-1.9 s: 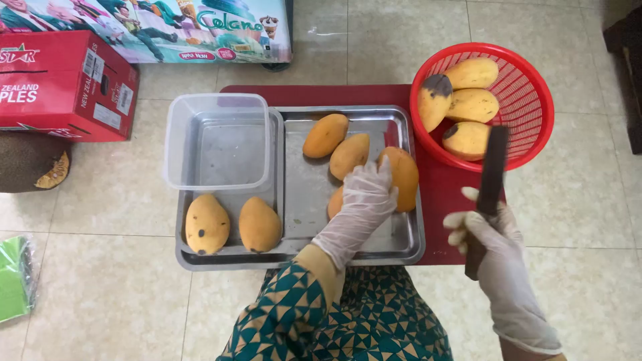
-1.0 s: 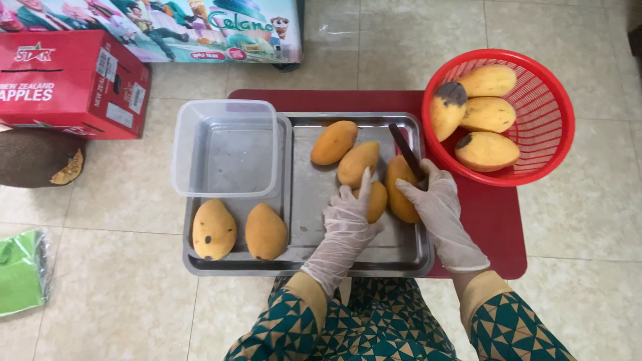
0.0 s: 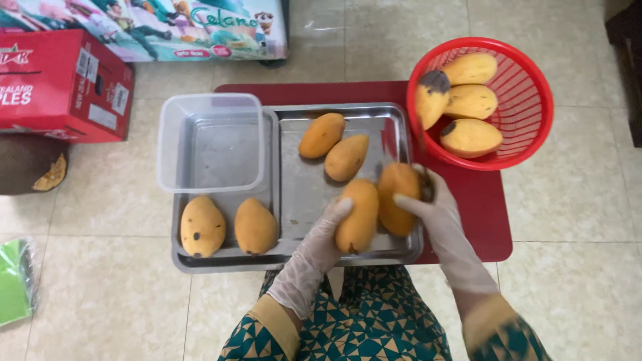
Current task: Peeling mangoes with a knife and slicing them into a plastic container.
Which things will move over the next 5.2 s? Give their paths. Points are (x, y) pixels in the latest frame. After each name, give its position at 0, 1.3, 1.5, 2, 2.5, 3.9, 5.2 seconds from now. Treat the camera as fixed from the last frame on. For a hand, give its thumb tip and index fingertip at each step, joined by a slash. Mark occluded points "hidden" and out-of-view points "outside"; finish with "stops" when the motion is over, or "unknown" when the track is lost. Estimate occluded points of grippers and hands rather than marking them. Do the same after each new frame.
dark-bladed knife: (425, 183) (533, 217) (559, 222) (533, 197) (477, 202) (574, 79) (364, 204)
large orange mango: (399, 199) (481, 220) stops
oblong yellow-orange mango: (357, 216) (437, 202) stops
tapered yellow-orange mango: (346, 157) (363, 155) (372, 159) (405, 230) (380, 238) stops
small deep-orange mango: (322, 135) (322, 135) (322, 135) (322, 135) (326, 133) hidden (394, 188)
yellow mango with a dark tip: (471, 138) (471, 138) (471, 138) (471, 138) (471, 138) (474, 137) (338, 156)
left hand: (348, 199)/(356, 190) (358, 183)/(368, 151) (378, 181)/(361, 138) (408, 250)/(410, 210) (342, 157)/(316, 108) (484, 127)/(486, 131) (334, 132)/(346, 146)
right hand: (390, 196)/(420, 166) (516, 214)/(520, 211) (544, 217)/(547, 211) (515, 200)/(517, 184) (454, 199)/(464, 173) (562, 84)/(533, 76) (372, 223)/(374, 178)

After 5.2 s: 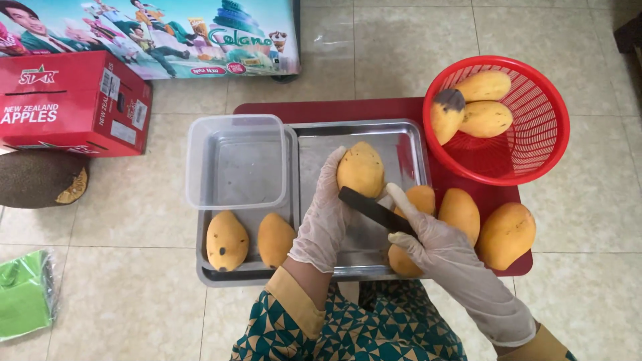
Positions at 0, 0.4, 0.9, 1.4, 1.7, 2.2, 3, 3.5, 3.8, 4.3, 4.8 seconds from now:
dark-bladed knife: (386, 218) (377, 205) (374, 187) (356, 169) (378, 209) (367, 230) (357, 174) (372, 201) (361, 221) (368, 216) (372, 212)
yellow mango with a dark tip: (360, 171) (354, 174) (348, 181) (350, 207) (346, 212) (337, 191) (346, 209) (336, 198) (339, 191) (340, 193) (347, 190)
left hand: (355, 148)/(367, 161) (338, 148)/(351, 158) (344, 153)/(355, 160) (346, 180)/(354, 182) (339, 189)/(356, 187) (318, 173)/(337, 176) (338, 185)/(348, 186) (319, 175)/(336, 180) (321, 169)/(336, 169) (325, 170)/(341, 174) (328, 167)/(351, 171)
right hand: (395, 236)/(395, 192) (378, 219)/(383, 177) (366, 198)/(370, 164) (364, 184)/(362, 175) (368, 171)/(353, 201) (368, 245)/(372, 203) (353, 179)/(354, 172) (372, 208)/(366, 189) (363, 237)/(374, 190) (370, 240)/(378, 194) (364, 223)/(375, 181)

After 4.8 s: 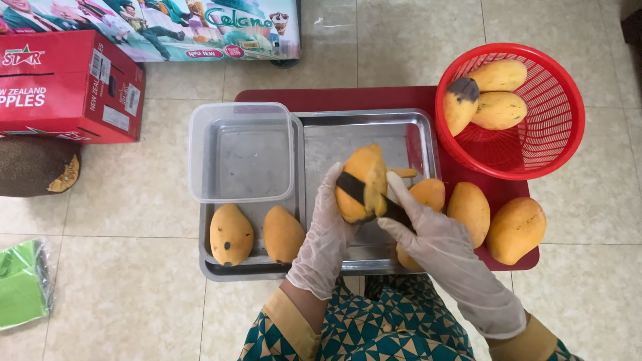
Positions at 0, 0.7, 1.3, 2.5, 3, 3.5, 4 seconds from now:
dark-bladed knife: (389, 209) (381, 191) (370, 224) (404, 217) (379, 220) (371, 169) (396, 212)
yellow mango with a dark tip: (361, 185) (353, 214) (344, 192) (354, 198) (354, 189) (361, 204) (350, 208)
left hand: (342, 160)/(365, 165) (343, 192)/(359, 194) (321, 176)/(337, 178) (336, 180)/(354, 182) (332, 172)/(360, 170) (344, 176)/(368, 173) (333, 184)/(358, 185)
right hand: (382, 221)/(392, 176) (364, 167)/(363, 194) (375, 240)/(382, 191) (385, 205)/(385, 218) (384, 243)/(387, 196) (372, 196)/(380, 172) (399, 185)/(390, 227)

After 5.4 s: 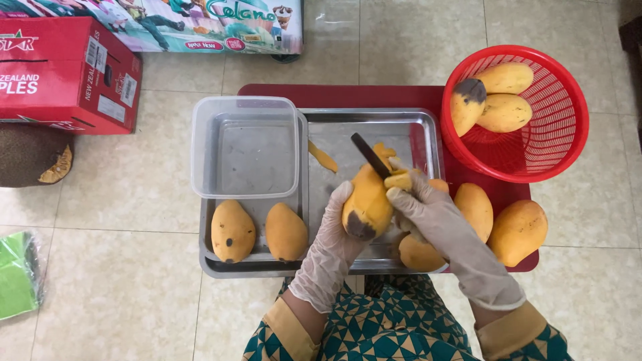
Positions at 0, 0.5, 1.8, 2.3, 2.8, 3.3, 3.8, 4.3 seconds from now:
dark-bladed knife: (381, 168) (409, 209) (379, 183) (387, 209) (403, 216) (387, 242) (405, 193) (400, 224)
yellow mango with a dark tip: (367, 204) (357, 207) (369, 217) (356, 231) (351, 207) (360, 194) (371, 208) (366, 195)
left hand: (352, 178)/(375, 173) (343, 187)/(367, 190) (358, 189)/(377, 188) (350, 214)/(367, 219) (335, 184)/(363, 185) (339, 178)/(364, 176) (355, 192)/(375, 182) (350, 180)/(364, 175)
right hand: (389, 194)/(385, 178) (408, 194)/(398, 249) (388, 204)/(383, 175) (377, 174)/(376, 218) (400, 185)/(393, 248) (393, 265)/(403, 213) (420, 210)/(403, 183) (401, 241)/(402, 197)

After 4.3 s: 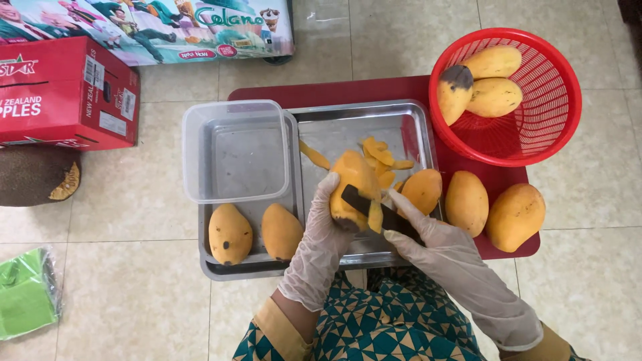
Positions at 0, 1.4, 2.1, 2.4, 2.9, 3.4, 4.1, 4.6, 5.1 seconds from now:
dark-bladed knife: (387, 217) (394, 217) (385, 228) (387, 207) (391, 204) (383, 175) (394, 208) (378, 230) (375, 209)
yellow mango with a dark tip: (354, 191) (358, 216) (351, 180) (361, 177) (351, 169) (362, 188) (350, 198) (342, 178) (345, 178)
left hand: (335, 176)/(352, 170) (338, 195)/(362, 190) (332, 165)/(351, 159) (346, 165)/(375, 160) (337, 151)/(339, 133) (352, 169)/(354, 149) (332, 169)/(359, 167) (314, 164)/(347, 159) (319, 162)/(346, 155)
right hand: (388, 233)/(389, 190) (388, 184)/(379, 221) (388, 247)/(392, 195) (381, 225)/(390, 175) (385, 223)/(390, 175) (385, 187)/(385, 167) (395, 184)/(380, 219) (381, 251)/(389, 197) (374, 227)/(378, 174)

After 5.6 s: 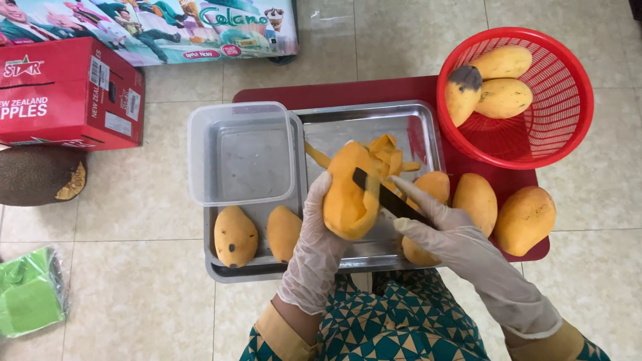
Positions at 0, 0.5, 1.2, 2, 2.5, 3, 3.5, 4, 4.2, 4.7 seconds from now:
dark-bladed knife: (396, 205) (410, 194) (388, 236) (377, 223) (391, 218) (398, 194) (409, 194) (399, 160) (414, 151) (358, 226)
yellow mango with a dark tip: (351, 192) (378, 224) (348, 177) (370, 188) (362, 198) (364, 213) (361, 220) (338, 192) (332, 185) (323, 178)
left hand: (331, 172)/(355, 165) (357, 201)/(384, 195) (318, 163)/(368, 158) (339, 170)/(367, 137) (342, 184)/(364, 156) (347, 197)/(372, 176) (350, 212)/(373, 187) (324, 169)/(340, 160) (319, 159)/(338, 160) (305, 156)/(322, 157)
right hand: (390, 219)/(392, 175) (403, 175)/(380, 190) (390, 258)/(394, 200) (385, 249)/(389, 196) (392, 239)/(409, 169) (399, 215)/(397, 162) (414, 193)/(389, 171) (388, 179)/(393, 168) (410, 164)/(423, 124) (374, 249)/(362, 191)

